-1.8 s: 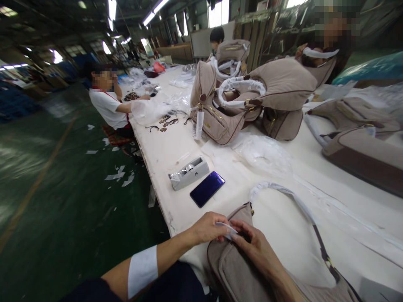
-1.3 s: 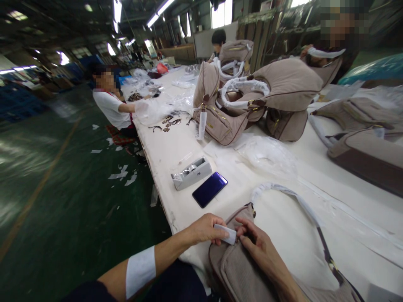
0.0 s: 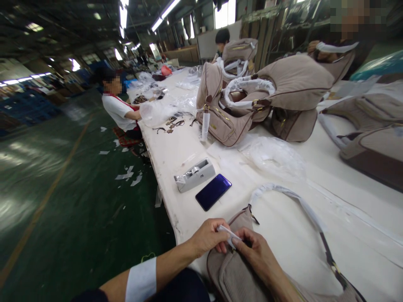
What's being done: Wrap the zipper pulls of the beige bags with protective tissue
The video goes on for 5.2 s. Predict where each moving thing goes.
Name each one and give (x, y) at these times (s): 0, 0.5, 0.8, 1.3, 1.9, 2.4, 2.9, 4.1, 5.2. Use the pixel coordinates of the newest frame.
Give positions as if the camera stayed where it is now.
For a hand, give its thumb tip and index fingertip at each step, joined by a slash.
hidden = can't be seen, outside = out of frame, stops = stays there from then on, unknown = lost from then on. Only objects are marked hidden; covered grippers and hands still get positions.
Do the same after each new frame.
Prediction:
beige handbag: (269, 275) (268, 274) (267, 273) (268, 273) (266, 278) outside outside (293, 292) (279, 276)
small white tissue piece: (229, 234) (227, 233) (225, 235) (226, 238) (222, 244) (236, 245) (247, 239) stops
left hand: (230, 237)/(230, 235) (228, 238)/(229, 235) (228, 240)/(230, 239) (229, 244)/(229, 240) (230, 247)/(227, 240) (238, 244)/(227, 251) (249, 240)/(237, 245) (250, 242)/(245, 246) (248, 235)/(244, 243)
right hand: (234, 238)/(234, 245) (233, 239)/(233, 246) (234, 242)/(231, 254) (233, 248)/(230, 250) (236, 250)/(230, 255) outside/(290, 284) outside unknown

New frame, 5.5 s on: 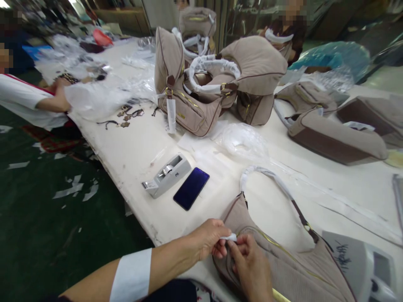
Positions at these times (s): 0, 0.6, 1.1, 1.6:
beige handbag: (277, 268) (283, 272) (277, 265) (263, 250)
small white tissue piece: (230, 237) (230, 233) (229, 239) (224, 232)
left hand: (236, 232)/(228, 234) (236, 238)/(230, 224) (230, 243)/(231, 213) (229, 222)/(224, 229)
right hand: (230, 240)/(235, 243) (234, 239)/(239, 223) (231, 230)/(226, 232) (230, 224)/(228, 232)

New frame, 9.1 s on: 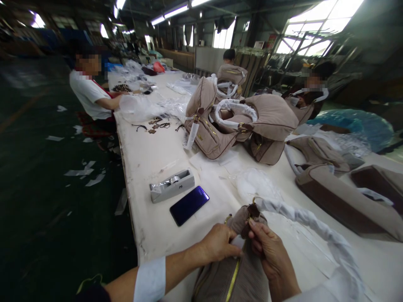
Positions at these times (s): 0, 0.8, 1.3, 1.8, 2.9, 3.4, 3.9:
beige handbag: (234, 268) (236, 265) (238, 261) (240, 253) (245, 251) (249, 254) (248, 262)
small white tissue piece: (238, 242) (245, 229) (242, 220) (236, 215) (242, 222) (243, 228) (245, 223)
left hand: (243, 258)/(236, 255) (249, 216)/(250, 229) (245, 221)/(242, 223) (243, 216)/(241, 215) (245, 221)/(247, 224) (242, 222)/(244, 222) (251, 226)/(244, 232)
right hand: (250, 221)/(251, 231) (250, 227)/(253, 224) (253, 225)/(248, 214) (245, 213)/(245, 220) (260, 231)/(249, 222) (259, 233)/(249, 223) (259, 234)/(251, 223)

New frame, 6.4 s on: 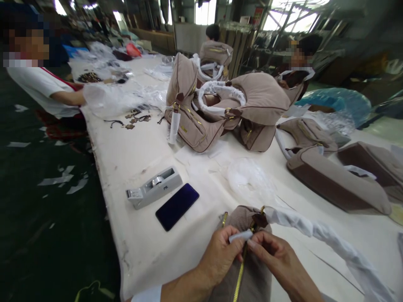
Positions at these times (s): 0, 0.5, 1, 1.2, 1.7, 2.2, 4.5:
beige handbag: (242, 264) (243, 267) (244, 263) (241, 259) (239, 262) (240, 266) (250, 103)
small white tissue piece: (241, 237) (246, 240) (249, 242) (246, 238) (246, 244) (240, 244) outside
left hand: (245, 239)/(242, 245) (249, 241)/(246, 247) (249, 247)/(245, 251) (246, 243)/(242, 248) (246, 249)/(246, 249) (244, 247)/(240, 251) (222, 73)/(211, 55)
right hand: (249, 240)/(255, 253) (251, 245)/(251, 251) (248, 242)/(248, 244) (248, 241)/(243, 239) (251, 251)/(244, 243) (246, 250)/(245, 257) unknown

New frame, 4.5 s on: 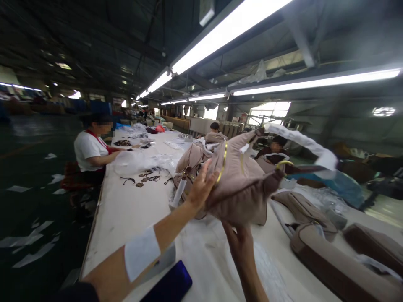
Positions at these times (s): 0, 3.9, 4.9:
beige handbag: (239, 183) (220, 171) (220, 171)
beige handbag: (343, 268) outside outside
left hand: (217, 178)/(212, 166) outside outside

